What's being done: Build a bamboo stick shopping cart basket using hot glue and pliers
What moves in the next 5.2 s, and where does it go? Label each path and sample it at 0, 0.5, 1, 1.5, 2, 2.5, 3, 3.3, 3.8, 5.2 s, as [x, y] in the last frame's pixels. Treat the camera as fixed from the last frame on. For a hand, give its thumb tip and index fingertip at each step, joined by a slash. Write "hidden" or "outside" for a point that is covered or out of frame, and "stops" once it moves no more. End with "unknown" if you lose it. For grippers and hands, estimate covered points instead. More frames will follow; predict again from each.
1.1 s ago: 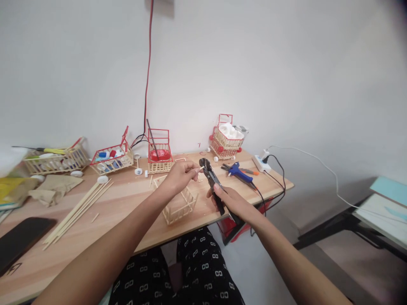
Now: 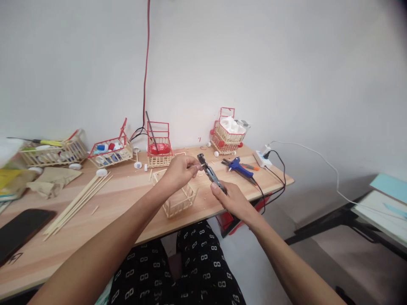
short bamboo stick piece: [201, 165] [199, 169] [196, 166] [196, 168] [196, 171] [197, 173] [197, 170] [195, 168] [189, 178] hidden
left hand: [199, 168]/[197, 176] [199, 170]/[195, 179] [200, 166]/[197, 175] [201, 168]/[198, 175] [202, 171]/[199, 177] [202, 174]/[199, 179] [201, 174]/[198, 176] [198, 173]/[194, 172] [191, 182]/[188, 183] [162, 218]/[162, 208]
right hand: [210, 184]/[218, 197] [207, 187]/[219, 199] [210, 182]/[209, 196] [206, 186]/[212, 198] [207, 189]/[216, 200] [206, 190]/[218, 202] [209, 177]/[220, 185] [207, 185]/[221, 180] [215, 178]/[212, 176] [198, 204]/[197, 206]

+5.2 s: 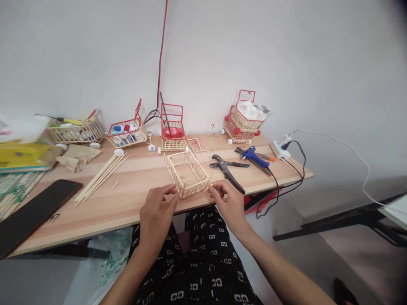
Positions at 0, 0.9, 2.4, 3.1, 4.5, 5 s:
unpainted bamboo stick basket: [187, 174] [187, 174] [187, 174] [187, 174] [195, 172] [191, 168]
left hand: [176, 196]/[176, 188] [185, 192]/[188, 187] [180, 188]/[183, 180] [204, 177]/[201, 179] [190, 183]/[195, 181] [187, 164]/[187, 156]
right hand: [211, 187]/[210, 189] [202, 187]/[201, 191] [216, 183]/[216, 178] [223, 184]/[218, 181] [224, 185]/[220, 181] [216, 189]/[210, 186]

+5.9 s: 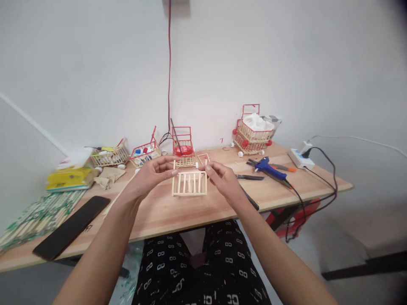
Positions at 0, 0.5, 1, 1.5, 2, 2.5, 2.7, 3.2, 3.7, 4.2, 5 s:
left hand: [179, 171]/[180, 159] [175, 204]/[176, 202] [193, 196]/[194, 200] [193, 195]/[193, 199] [191, 197]/[190, 198] [191, 196]/[190, 196] [192, 195]/[190, 196] [191, 195]/[191, 196] [185, 198]/[189, 197] [193, 200]/[193, 199] [178, 190]/[181, 197]
right hand: [206, 166]/[199, 170] [209, 170]/[206, 175] [210, 173]/[205, 177] [209, 176]/[205, 179] [206, 178]/[203, 181] [206, 179]/[202, 181] [207, 179]/[203, 182] [206, 180]/[202, 182] [208, 179]/[204, 181] [209, 180]/[205, 182] [211, 184]/[202, 189]

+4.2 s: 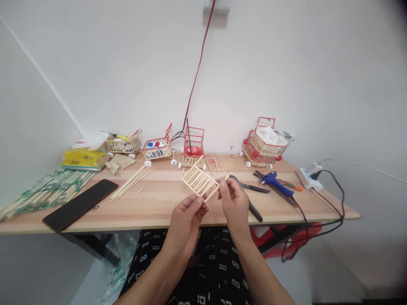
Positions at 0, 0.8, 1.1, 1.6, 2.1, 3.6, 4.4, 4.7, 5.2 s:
unpainted bamboo stick basket: [202, 181] [201, 184] [202, 190] [206, 189] [202, 186] [199, 185] [204, 186] stops
blue hot glue gun: [275, 182] [275, 182] [275, 182] [275, 182] [275, 182] [297, 174] [258, 203] stops
left hand: [205, 197]/[204, 197] [192, 186]/[193, 193] [195, 186]/[191, 196] [201, 180]/[197, 190] [194, 173]/[192, 183] [190, 178]/[190, 186] [195, 183]/[195, 190] stops
right hand: [222, 181]/[216, 183] [225, 185]/[213, 189] [220, 182]/[208, 194] [210, 179]/[211, 189] [240, 187]/[237, 191] [296, 181]/[293, 189] [259, 216]/[255, 228] [259, 217]/[253, 227] [257, 216]/[257, 230]

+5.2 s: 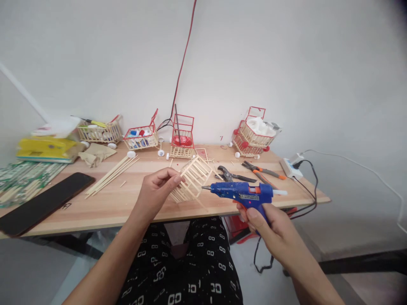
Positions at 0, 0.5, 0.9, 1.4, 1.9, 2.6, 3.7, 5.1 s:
blue hot glue gun: [246, 194] [247, 193] [247, 193] [248, 193] [248, 194] [243, 185] [236, 183] [246, 194]
left hand: [181, 176]/[182, 184] [181, 177]/[182, 184] [181, 177]/[181, 184] [181, 177]/[182, 185] [181, 177]/[182, 185] [187, 182]/[185, 189] [187, 184]/[185, 190] [182, 181]/[181, 187]
right hand: [246, 208]/[246, 221] [247, 207]/[245, 218] [247, 207]/[245, 219] [247, 207]/[246, 219] [246, 207]/[248, 221] [240, 200]/[243, 215] [234, 194]/[227, 192] [247, 207]/[244, 213]

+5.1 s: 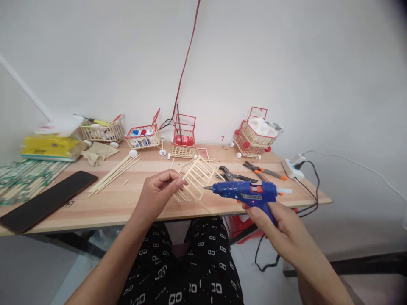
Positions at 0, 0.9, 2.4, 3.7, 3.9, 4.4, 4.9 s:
unpainted bamboo stick basket: [194, 180] [180, 177] [176, 177] [172, 192] stops
blue hot glue gun: [249, 194] [242, 172] [217, 162] [192, 165] stops
left hand: [185, 180]/[183, 186] [158, 160]/[160, 164] [156, 166]/[158, 167] [163, 167]/[164, 172] stops
right hand: [249, 207]/[246, 213] [235, 182]/[230, 182] [212, 170]/[209, 169] [189, 171]/[198, 177] stops

